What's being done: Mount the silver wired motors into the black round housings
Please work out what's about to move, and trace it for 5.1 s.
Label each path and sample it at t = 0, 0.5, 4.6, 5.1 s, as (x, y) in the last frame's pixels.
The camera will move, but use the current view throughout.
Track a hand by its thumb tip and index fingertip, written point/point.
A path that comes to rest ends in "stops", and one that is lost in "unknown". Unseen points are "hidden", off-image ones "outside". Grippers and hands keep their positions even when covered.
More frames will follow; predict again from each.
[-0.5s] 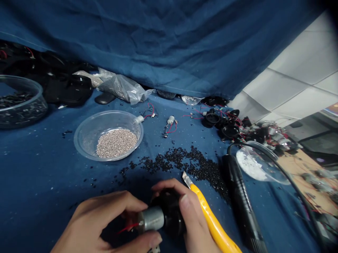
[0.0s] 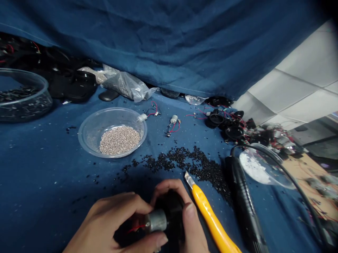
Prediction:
black round housing: (172, 214) (172, 223) (139, 227) (141, 218)
black electric screwdriver: (245, 204) (245, 204) (245, 204) (255, 196)
right hand: (188, 202)/(157, 196) (187, 214)/(155, 209) (241, 203)/(255, 216) (253, 202)/(260, 198)

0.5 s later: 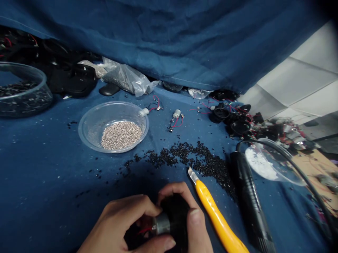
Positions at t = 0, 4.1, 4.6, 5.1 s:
black round housing: (175, 219) (149, 238) (149, 225) (149, 215)
black electric screwdriver: (250, 200) (250, 200) (262, 192) (268, 192)
right hand: (191, 210)/(158, 205) (247, 200)/(261, 212) (259, 198)/(267, 195) (220, 174)/(216, 173)

